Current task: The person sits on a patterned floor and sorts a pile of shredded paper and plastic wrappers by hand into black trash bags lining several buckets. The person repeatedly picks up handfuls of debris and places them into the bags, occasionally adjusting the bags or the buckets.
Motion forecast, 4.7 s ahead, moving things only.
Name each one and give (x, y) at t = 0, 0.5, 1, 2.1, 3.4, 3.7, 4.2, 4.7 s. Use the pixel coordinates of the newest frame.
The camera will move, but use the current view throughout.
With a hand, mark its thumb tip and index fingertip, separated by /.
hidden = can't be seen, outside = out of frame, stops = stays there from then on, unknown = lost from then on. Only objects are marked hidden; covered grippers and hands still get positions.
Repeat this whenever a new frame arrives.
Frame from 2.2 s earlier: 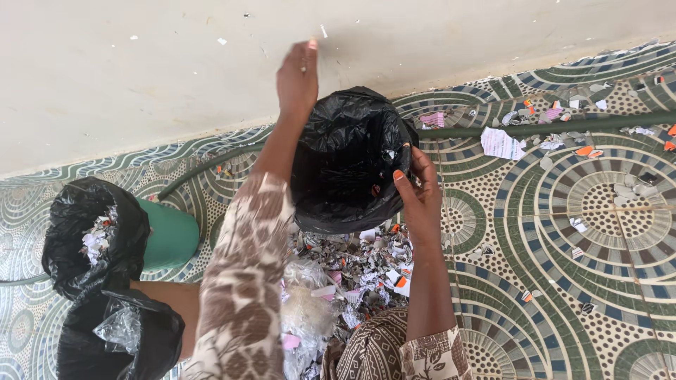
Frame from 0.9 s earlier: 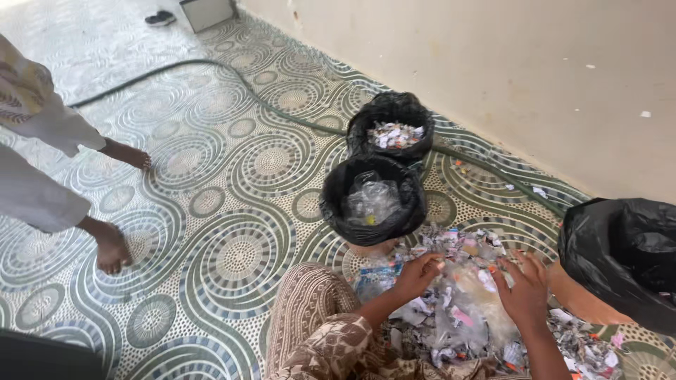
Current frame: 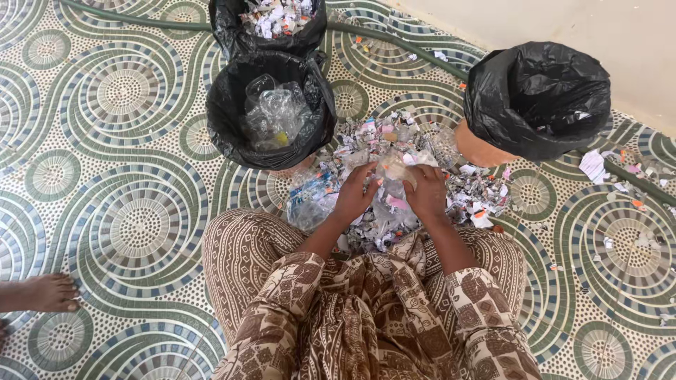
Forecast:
beige-tinted clear plastic bag: (399, 171) (431, 172) (399, 199) (260, 109) (260, 120) stops
clear plastic wrapper with blue print: (311, 201) (311, 201) (311, 201) (311, 201) (344, 213) (365, 199) (377, 195) (391, 202)
left hand: (377, 183)/(376, 163) (389, 197)/(377, 167) (381, 199)/(386, 187) (258, 131)/(245, 110) (353, 209)/(354, 184) (349, 215)/(347, 184) (366, 206)/(363, 181) (398, 223)/(385, 176)
right hand: (404, 185)/(409, 168) (449, 168)/(454, 163) (431, 188)/(413, 179) (265, 136)/(248, 109) (368, 218)/(355, 208) (382, 205)/(376, 191) (376, 218)/(379, 194) (403, 191)/(399, 191)

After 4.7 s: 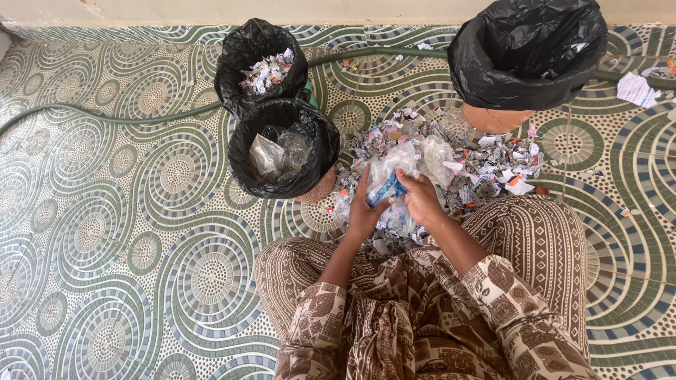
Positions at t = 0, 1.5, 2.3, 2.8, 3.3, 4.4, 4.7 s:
clear plastic wrapper with blue print: (387, 188) (376, 186) (276, 173) (269, 164) (255, 157) (269, 146) (269, 146)
crinkled transparent plastic bag: hidden hidden hidden hidden hidden (367, 200) (363, 180)
left hand: (398, 206)/(369, 165) (386, 195)/(372, 174) (297, 182)/(275, 168) (268, 172)/(271, 173) (259, 165)/(261, 163) (355, 212)/(359, 203) (351, 195)/(352, 166)
right hand: (400, 174)/(398, 175) (388, 188)/(381, 180) (294, 155)/(286, 156) (288, 164)/(282, 161) (280, 158)/(268, 156) (376, 209)/(373, 186) (375, 188)/(371, 174)

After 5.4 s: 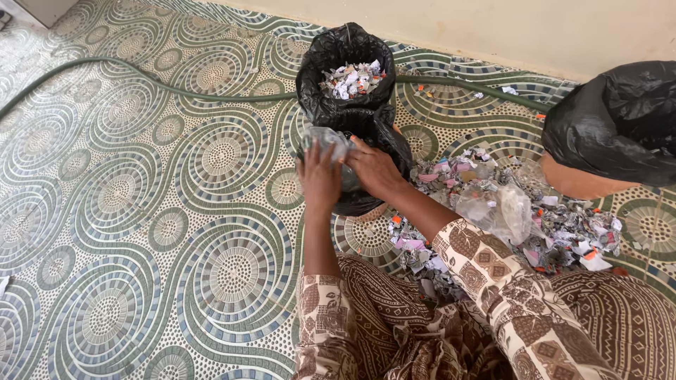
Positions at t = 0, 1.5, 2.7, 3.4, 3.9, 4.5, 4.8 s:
crinkled transparent plastic bag: (326, 145) (345, 147) stops
whitish translucent plastic bag: (510, 212) (491, 219) (459, 227) (461, 231) (462, 237) (453, 219) (447, 232)
left hand: (340, 159)/(336, 139) (479, 246)/(486, 239) (479, 246)/(452, 205) (476, 242)/(473, 222) (469, 241)/(468, 215) (454, 231)/(456, 213) (445, 241)/(456, 227)
right hand: (363, 170)/(347, 161) (513, 221)/(531, 205) (506, 230)/(500, 209) (492, 235)/(486, 218) (492, 237)/(490, 221) (486, 236)/(496, 218) (491, 245)/(483, 234)

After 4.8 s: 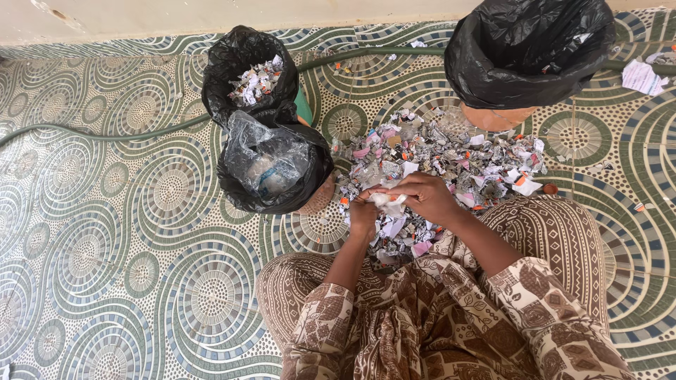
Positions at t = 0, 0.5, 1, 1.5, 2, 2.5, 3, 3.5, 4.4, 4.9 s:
whitish translucent plastic bag: (386, 198) (396, 197) (383, 182) (398, 201) (384, 183) (284, 156) (265, 165) (248, 173) (272, 178) (272, 178)
small clear plastic scrap: hidden hidden hidden hidden hidden hidden hidden hidden (445, 116) (393, 171)
left hand: (381, 207)/(385, 191) (389, 210)/(384, 193) (380, 196)/(377, 187) (391, 212)/(390, 196) (378, 195)/(368, 189) (259, 180)/(251, 161) (260, 170)/(265, 171) (245, 175)/(245, 175) (401, 190)/(400, 186) (396, 185)/(386, 159)
right hand: (401, 199)/(387, 192) (391, 199)/(389, 193) (397, 198)/(392, 195) (400, 185)/(397, 185) (386, 198)/(389, 190) (304, 152)/(287, 147) (283, 179)/(278, 166) (275, 184)/(273, 179) (442, 131)/(447, 116) (404, 163)/(399, 151)

